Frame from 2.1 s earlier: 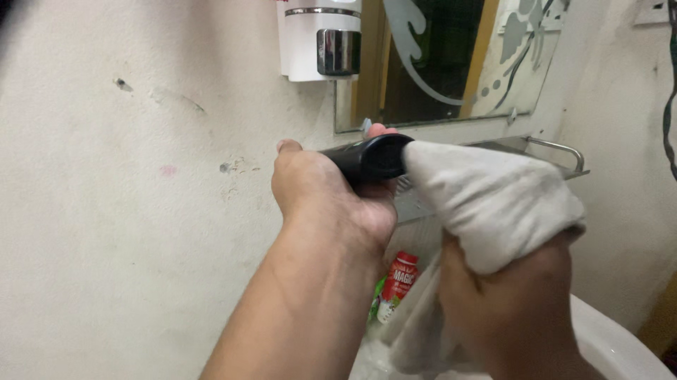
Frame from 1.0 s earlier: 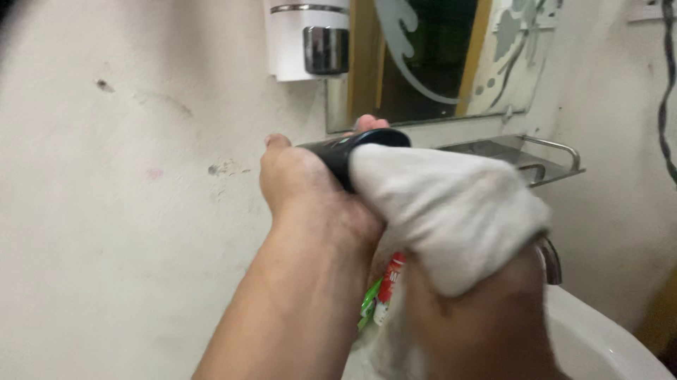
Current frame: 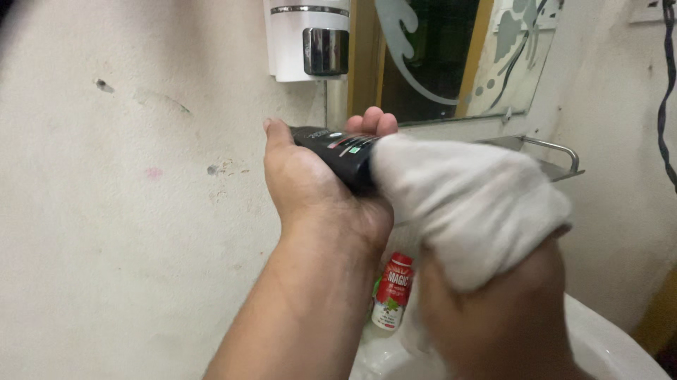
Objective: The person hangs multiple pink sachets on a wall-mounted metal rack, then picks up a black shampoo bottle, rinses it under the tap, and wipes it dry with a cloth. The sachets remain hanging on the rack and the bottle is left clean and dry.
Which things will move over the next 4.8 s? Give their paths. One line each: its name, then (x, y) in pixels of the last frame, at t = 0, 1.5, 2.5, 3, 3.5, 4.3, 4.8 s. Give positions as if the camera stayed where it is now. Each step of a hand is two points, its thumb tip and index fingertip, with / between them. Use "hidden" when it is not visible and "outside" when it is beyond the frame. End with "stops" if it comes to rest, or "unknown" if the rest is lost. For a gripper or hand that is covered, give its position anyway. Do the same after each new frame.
black shampoo bottle: (338, 151) (371, 141) (380, 165) (356, 173) (361, 175) (351, 167) (372, 194)
light grey cloth: (471, 209) (538, 201) (451, 200) (423, 245) (427, 165) (406, 261) (421, 158)
left hand: (267, 133)/(347, 129) (274, 74)/(353, 84) (316, 90)/(415, 119) (309, 68)/(396, 98) (324, 84)/(394, 107) (290, 79)/(374, 90) (297, 70)/(412, 117)
right hand: (437, 228)/(442, 189) (438, 253)/(443, 214) (438, 248)/(407, 191) (428, 270)/(389, 201) (422, 218)/(408, 166) (404, 259)/(391, 212) (431, 201)/(422, 170)

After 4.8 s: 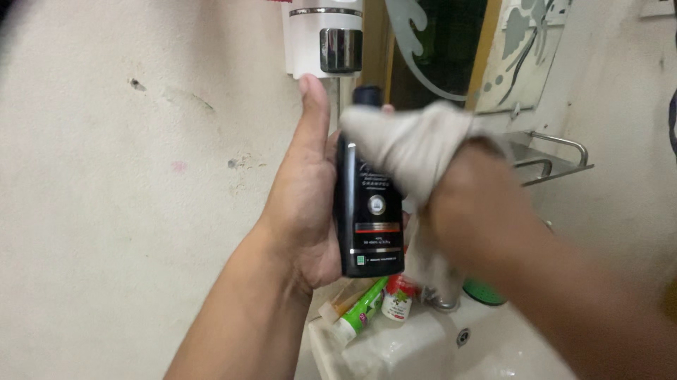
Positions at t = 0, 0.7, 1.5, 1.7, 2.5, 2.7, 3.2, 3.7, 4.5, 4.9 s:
black shampoo bottle: (371, 190) (373, 159) (402, 184) (388, 181) (404, 165) (390, 150) (356, 128) (358, 161) (332, 96) (345, 157)
light grey cloth: (418, 158) (418, 211) (445, 225) (440, 211) (461, 243) (423, 227) (413, 240) (415, 165) (379, 179) (449, 251)
left hand: (300, 76)/(407, 119) (301, 99)/(426, 150) (375, 86)/(449, 130) (361, 89)/(432, 133) (393, 33)/(426, 117) (399, 46)/(392, 101) (290, 80)/(352, 78) (317, 98)/(384, 89) (300, 102)/(365, 98) (275, 106)/(338, 95)
right hand: (427, 199)/(419, 170) (392, 227)/(390, 221) (458, 75)/(411, 87) (444, 70)/(415, 80) (475, 108)/(405, 106) (426, 154)/(393, 91) (410, 201)/(389, 160) (377, 197)/(375, 145) (368, 226)/(347, 190) (397, 235)/(368, 183)

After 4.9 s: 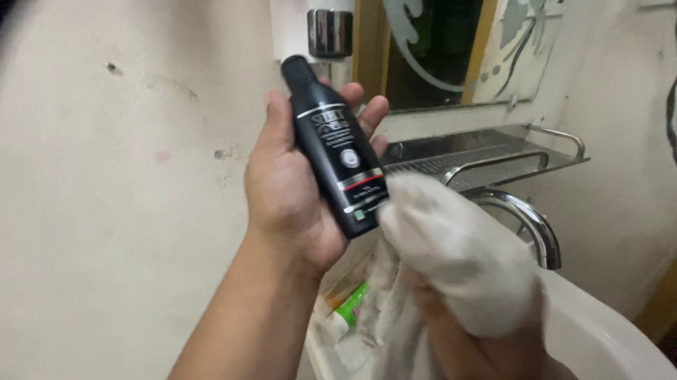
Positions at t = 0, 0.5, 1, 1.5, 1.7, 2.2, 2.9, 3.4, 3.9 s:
black shampoo bottle: (338, 148) (397, 110) (356, 118) (413, 217) (430, 196) (355, 131) (334, 140) (320, 147) (358, 127)
light grey cloth: (444, 253) (419, 215) (419, 187) (448, 273) (493, 267) (452, 210) (416, 211) (400, 230) (402, 198)
left hand: (262, 92)/(330, 81) (352, 51)/(400, 40) (324, 85)/(378, 95) (392, 108)/(410, 139) (397, 97)/(428, 129) (313, 69)/(288, 93) (363, 77)/(435, 110) (272, 76)/(315, 99) (326, 78)/(366, 99)
right hand: (388, 235)/(358, 178) (443, 127)/(400, 156) (373, 206)/(381, 154) (433, 118)/(417, 150) (463, 126)/(424, 175) (406, 202)/(413, 163) (404, 95)/(353, 139) (362, 230)/(358, 180) (350, 191)/(335, 144)

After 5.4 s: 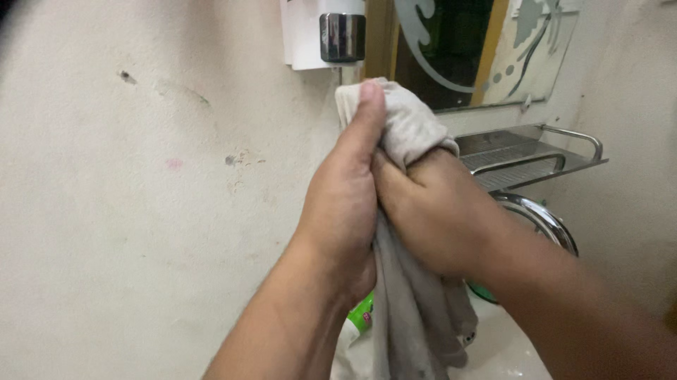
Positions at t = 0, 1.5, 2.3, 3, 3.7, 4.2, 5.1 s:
black shampoo bottle: hidden (367, 154) (325, 99) (395, 157) (400, 171) (407, 250) (384, 235)
light grey cloth: (407, 216) (443, 210) (410, 170) (418, 265) (459, 263) (431, 163) (428, 225)
left hand: (366, 103)/(427, 140) (334, 111)/(338, 109) (332, 100)/(395, 113) (326, 71)/(396, 89) (328, 113)/(375, 115) (348, 107)/(417, 137) (350, 105)/(411, 168)
right hand: (375, 151)/(359, 155) (394, 222)/(398, 187) (377, 190)/(375, 153) (448, 162)/(417, 190) (484, 182)/(450, 194) (394, 188)/(375, 160) (381, 126)/(359, 144)

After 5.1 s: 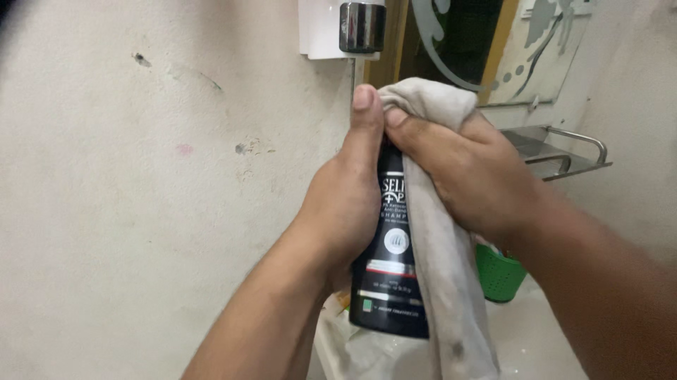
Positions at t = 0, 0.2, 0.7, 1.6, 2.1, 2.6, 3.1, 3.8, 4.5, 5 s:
black shampoo bottle: (392, 230) (395, 243) (355, 211) (404, 143) (358, 131) (349, 137) (376, 113) (352, 150) (352, 123) (394, 157)
light grey cloth: (439, 222) (447, 232) (404, 204) (464, 254) (421, 187) (417, 223) (411, 200) (403, 174) (405, 189) (414, 271)
left hand: (366, 95)/(421, 163) (380, 110)/(429, 181) (334, 97)/(371, 176) (336, 61)/(377, 88) (331, 84)/(382, 101) (282, 76)/(344, 89) (324, 82)/(408, 94) (340, 110)/(381, 109) (323, 86)/(369, 77) (353, 96)/(394, 88)
right hand: (396, 118)/(371, 136) (404, 114)/(383, 140) (381, 156)/(348, 158) (546, 131)/(498, 167) (386, 200)/(372, 152) (395, 244)/(373, 195) (385, 132)/(369, 139) (363, 180)/(364, 118) (381, 189)/(382, 143) (460, 161)/(412, 179)

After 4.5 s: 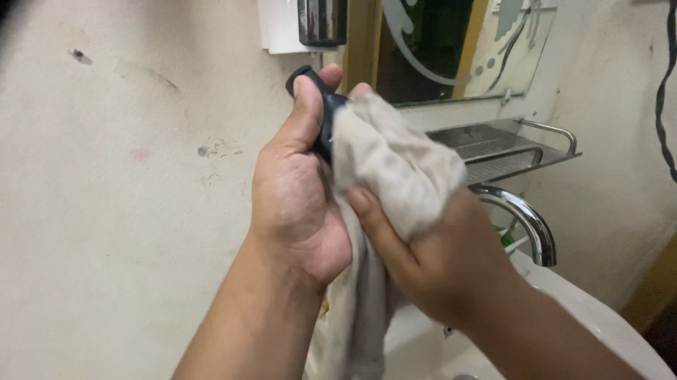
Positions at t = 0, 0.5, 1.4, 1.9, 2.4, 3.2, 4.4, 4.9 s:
black shampoo bottle: (326, 121) (371, 155) (332, 139) (323, 140) (353, 132) (363, 143) (375, 133) (384, 132)
light grey cloth: (381, 190) (396, 271) (399, 214) (359, 155) (403, 154) (423, 168) (426, 144) (434, 144)
left hand: (292, 82)/(342, 72) (324, 93)/(368, 83) (271, 81)/(315, 78) (288, 79)/(326, 91) (302, 65)/(341, 77) (296, 72)/(344, 77) (318, 37)/(397, 62) (330, 44)/(398, 64)
right hand: (355, 192)/(355, 142) (438, 157)/(392, 177) (412, 133)/(394, 149) (341, 145)/(331, 115) (385, 130)/(369, 105) (399, 143)/(381, 120) (405, 131)/(393, 104) (421, 116)/(406, 88)

